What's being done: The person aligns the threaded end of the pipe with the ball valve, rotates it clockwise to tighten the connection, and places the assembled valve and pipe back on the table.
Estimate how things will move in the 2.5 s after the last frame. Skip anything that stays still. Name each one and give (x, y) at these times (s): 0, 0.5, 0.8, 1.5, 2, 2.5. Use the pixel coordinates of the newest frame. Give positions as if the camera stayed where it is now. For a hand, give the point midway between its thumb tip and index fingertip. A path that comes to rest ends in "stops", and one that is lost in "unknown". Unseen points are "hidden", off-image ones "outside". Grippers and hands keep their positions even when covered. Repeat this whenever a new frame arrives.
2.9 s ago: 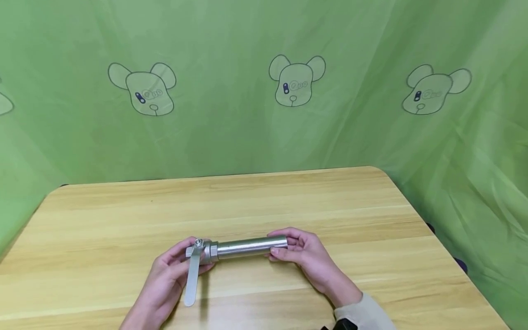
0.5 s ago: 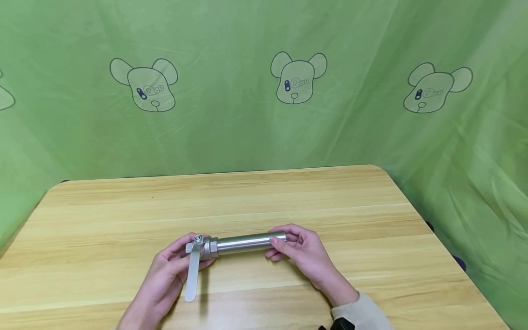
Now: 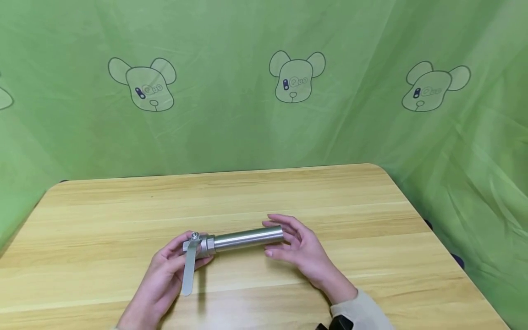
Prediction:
steel ball valve with lever handle: (198, 246) (199, 246) (200, 247) (200, 247) (202, 246) (210, 247)

